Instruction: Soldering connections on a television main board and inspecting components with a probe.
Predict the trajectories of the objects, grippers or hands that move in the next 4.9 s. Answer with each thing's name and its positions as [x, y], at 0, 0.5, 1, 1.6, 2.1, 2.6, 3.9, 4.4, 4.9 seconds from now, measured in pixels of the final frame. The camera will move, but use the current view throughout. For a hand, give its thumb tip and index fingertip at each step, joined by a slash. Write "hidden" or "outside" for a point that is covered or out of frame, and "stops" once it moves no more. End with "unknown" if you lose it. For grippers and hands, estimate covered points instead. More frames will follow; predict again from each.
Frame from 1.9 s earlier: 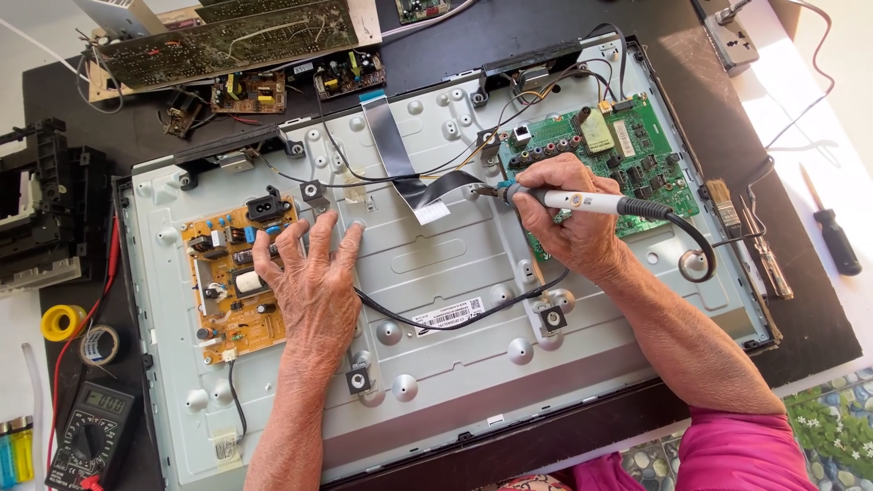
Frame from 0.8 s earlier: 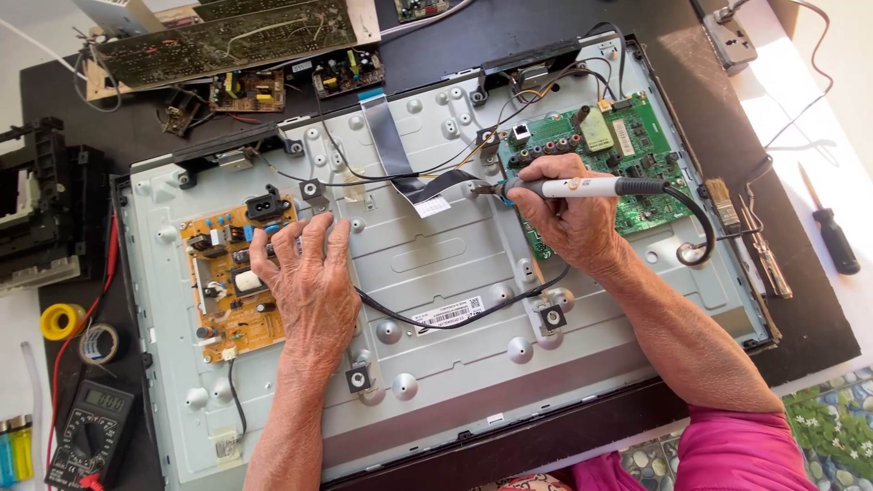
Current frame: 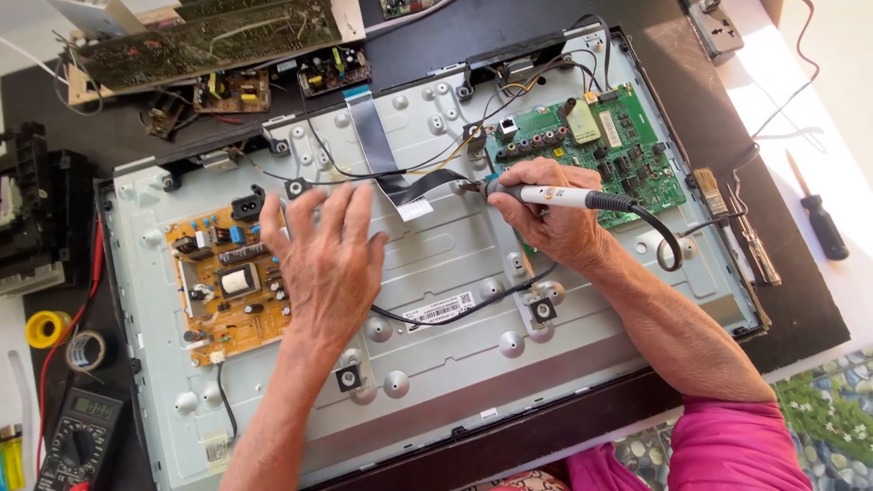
white and grey soldering iron: [537, 195] [535, 199] [533, 180] [609, 118] [594, 113] [587, 109] [568, 127] [583, 135] [585, 137]
black ribbon cable with blue ends: [396, 188] [390, 169] [390, 176] [393, 182] [383, 174] stops
left hand: [378, 234]/[367, 183] [411, 173]/[412, 177] [404, 184]/[404, 187] [416, 204]/[433, 180] [442, 207]/[427, 190] [443, 210]/[428, 185] [441, 214]/[424, 189] stops
right hand: [489, 189]/[499, 174] [488, 191]/[499, 182] [487, 193]/[484, 175] [629, 120]/[581, 115] [563, 118]/[553, 111] [554, 116]/[554, 98] [531, 126]/[534, 118] [549, 125]/[554, 115] [555, 124]/[557, 117]

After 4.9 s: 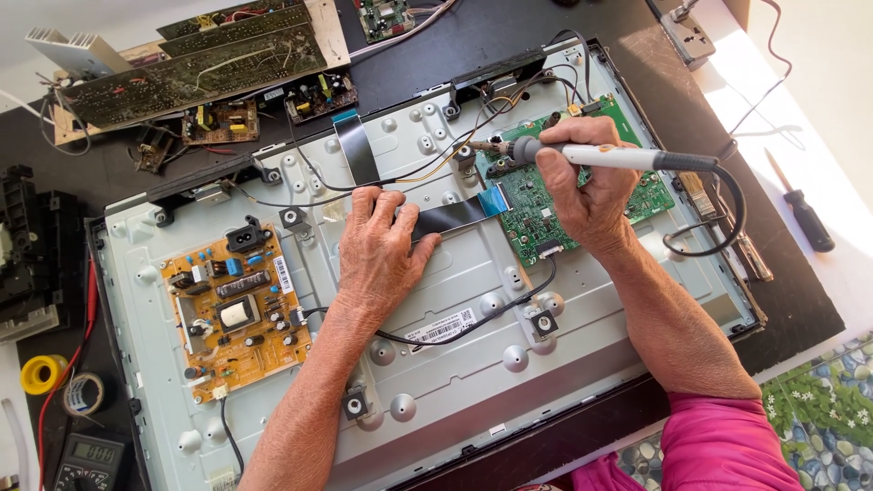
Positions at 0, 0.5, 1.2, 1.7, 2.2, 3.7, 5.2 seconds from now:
white and grey soldering iron: [573, 154] [571, 154] [580, 161] [571, 160] [590, 142] stops
right hand: [543, 143]/[544, 136] [545, 143]/[544, 137] [547, 148]/[546, 144] [542, 148]/[543, 144] [572, 133]/[555, 146] [567, 119]/[556, 126] [560, 125]/[550, 127]

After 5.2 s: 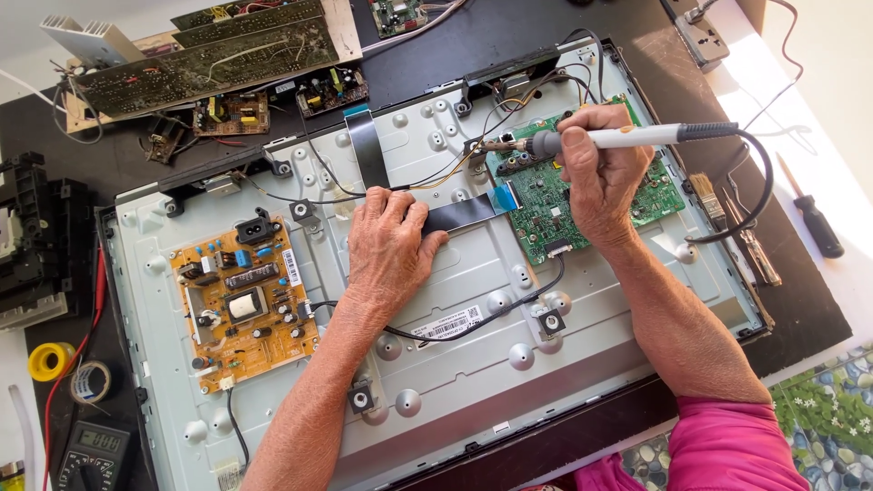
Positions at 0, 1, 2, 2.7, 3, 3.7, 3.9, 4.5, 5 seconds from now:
white and grey soldering iron: [597, 139] [579, 147] [545, 114] [515, 83] [520, 86] [527, 98] [531, 97] outside outside
right hand: [573, 126]/[562, 127] [549, 133]/[546, 138] [517, 123]/[515, 116] [477, 100]/[492, 84] [494, 120]/[493, 100] [499, 132]/[487, 125] [493, 129]/[503, 122] outside outside

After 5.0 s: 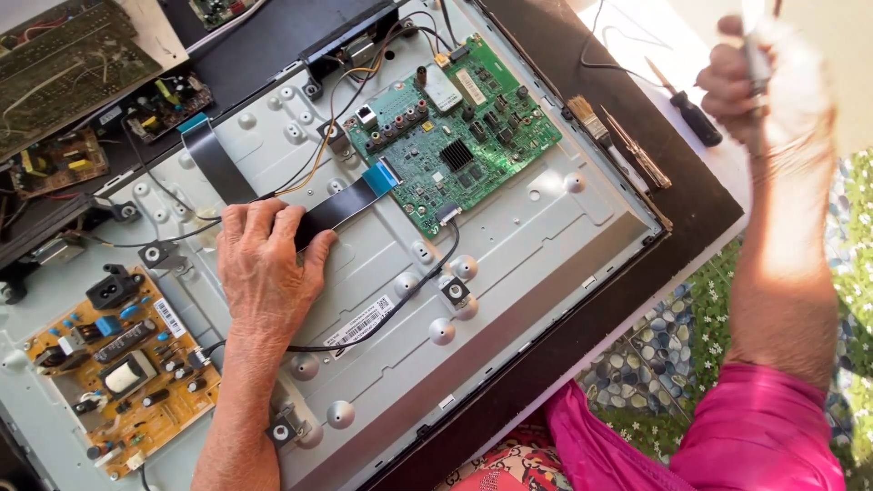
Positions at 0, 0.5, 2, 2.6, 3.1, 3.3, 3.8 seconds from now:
white and grey soldering iron: [754, 65] [670, 147] hidden [622, 161] stops
clear tester screwdriver probe: [636, 150] [636, 150] [593, 124] [365, 104] [363, 101] [364, 99] [337, 106]
right hand: [749, 32]/[725, 33] [667, 150]/[685, 136] [620, 103]/[620, 96] [344, 104]/[358, 95] [339, 103]/[352, 93] [342, 99]/[353, 92] [320, 110]/[329, 92]

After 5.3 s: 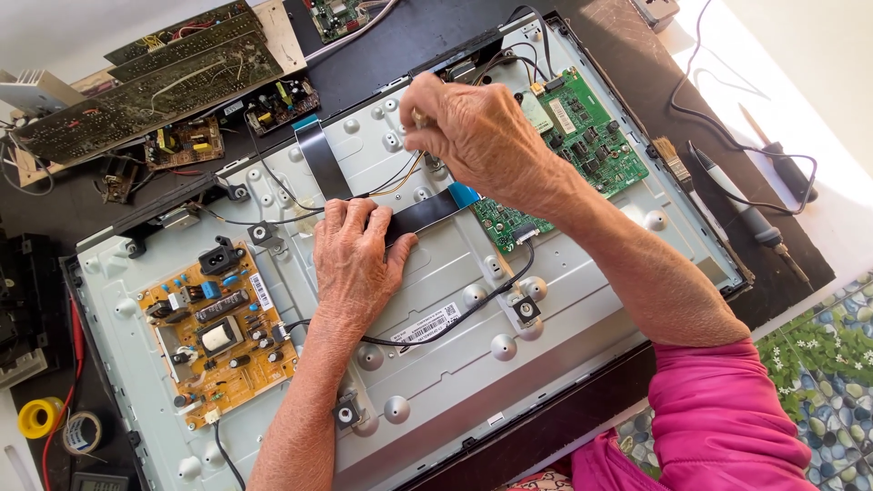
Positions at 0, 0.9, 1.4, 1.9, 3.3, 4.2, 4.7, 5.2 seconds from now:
clear tester screwdriver probe: [424, 123] [426, 121] [437, 124] [462, 97] [490, 75] [500, 84] [505, 87] [468, 113]
left hand: [411, 238]/[385, 222] [412, 238]/[385, 222] [412, 238]/[384, 223] [412, 239]/[385, 222] [391, 174]/[382, 171] [426, 170]/[403, 129] [438, 153]/[423, 140] [422, 166]/[420, 146]
right hand: [405, 133]/[420, 126] [409, 136]/[427, 114] [435, 127]/[418, 122] [451, 90]/[456, 72] [483, 68]/[490, 55] [491, 76]/[497, 61] [493, 82]/[497, 70] [458, 112]/[457, 96]

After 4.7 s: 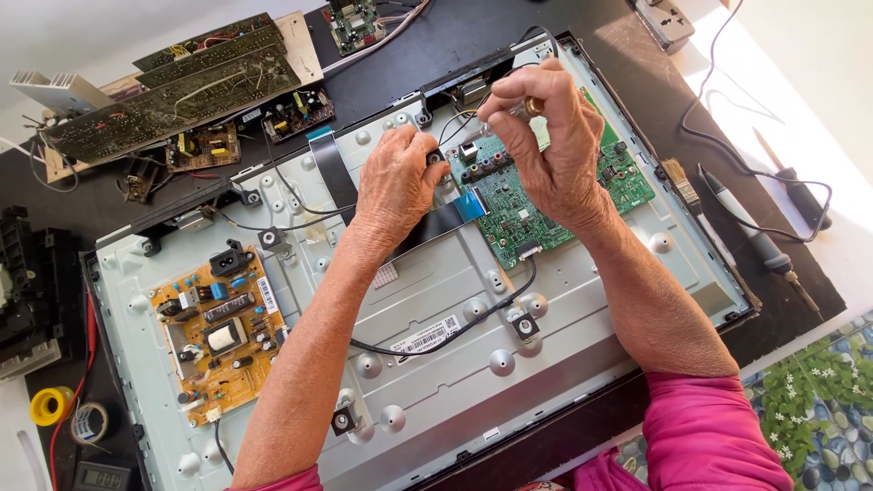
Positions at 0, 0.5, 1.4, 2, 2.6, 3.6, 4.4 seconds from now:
clear tester screwdriver probe: [507, 112] [472, 134] [465, 139] [473, 141] [472, 141] [475, 139] [471, 147]
left hand: [446, 167]/[432, 155] [430, 179]/[428, 160] [434, 177]/[434, 153] [451, 169]/[450, 178] [455, 172]/[449, 181] [457, 168]/[451, 178] [462, 170]/[452, 168]
right hand: [496, 107]/[500, 95] [462, 133]/[462, 117] [452, 140]/[453, 125] [457, 137]/[460, 125] [458, 137]/[461, 126] [462, 136]/[463, 124] [455, 134]/[461, 131]

